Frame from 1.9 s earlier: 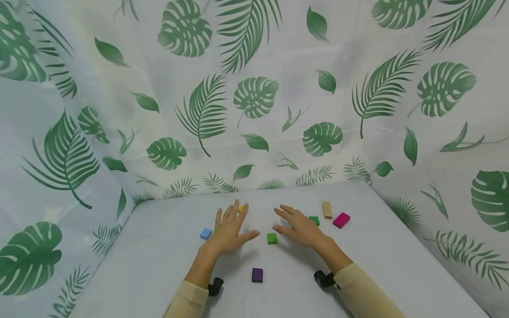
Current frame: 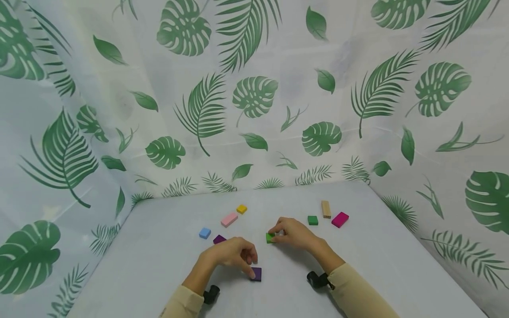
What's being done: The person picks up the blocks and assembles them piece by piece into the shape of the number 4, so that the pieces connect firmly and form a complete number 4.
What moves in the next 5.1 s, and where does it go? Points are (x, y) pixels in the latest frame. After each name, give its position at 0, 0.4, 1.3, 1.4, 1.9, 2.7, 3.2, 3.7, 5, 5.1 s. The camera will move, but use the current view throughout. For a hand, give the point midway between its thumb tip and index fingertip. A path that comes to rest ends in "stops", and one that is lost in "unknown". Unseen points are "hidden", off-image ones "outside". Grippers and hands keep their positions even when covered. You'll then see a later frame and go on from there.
dark purple square block: (256, 274) (256, 274) (257, 273) (258, 272) (259, 270) (261, 268) (262, 268) (266, 263) (267, 259) (267, 259)
left hand: (263, 268) (262, 271) (262, 269) (262, 269) (264, 267) (266, 267) (267, 266) (271, 263) (273, 259) unknown

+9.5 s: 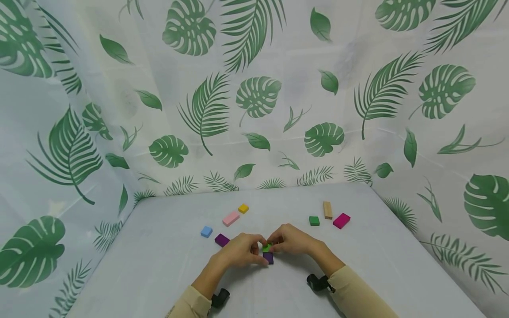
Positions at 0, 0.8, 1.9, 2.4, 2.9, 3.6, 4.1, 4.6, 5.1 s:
right hand: (276, 248) (277, 247) (283, 239) (288, 230) (294, 221) (305, 214) (312, 211) (318, 211) (321, 215)

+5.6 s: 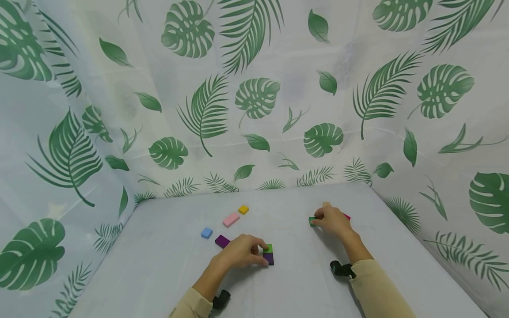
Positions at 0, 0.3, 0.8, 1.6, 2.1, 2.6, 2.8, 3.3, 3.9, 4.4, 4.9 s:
dark green square block: (313, 221) (312, 221) (311, 221) (304, 223) (299, 225) (294, 228) (293, 229) (288, 231) (284, 233) (279, 235) (275, 235)
right hand: (321, 220) (320, 220) (320, 220) (311, 223) (308, 224) (303, 227) (302, 227) (298, 230) (293, 231) (289, 233) (285, 234)

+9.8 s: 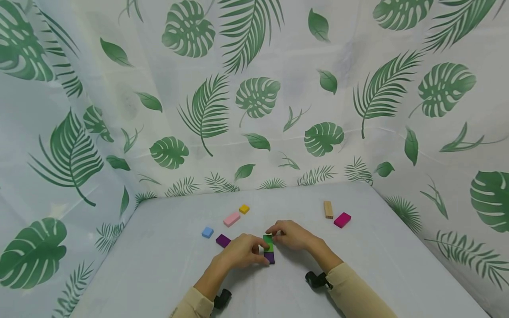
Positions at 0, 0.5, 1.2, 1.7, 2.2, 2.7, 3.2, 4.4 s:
long natural wood block: (328, 209) (328, 209) (328, 209) (328, 209) (328, 209) (328, 209) (327, 208) (316, 212)
right hand: (278, 235) (286, 223) (302, 212) (315, 208) (327, 206) (334, 209) (332, 212) (326, 213)

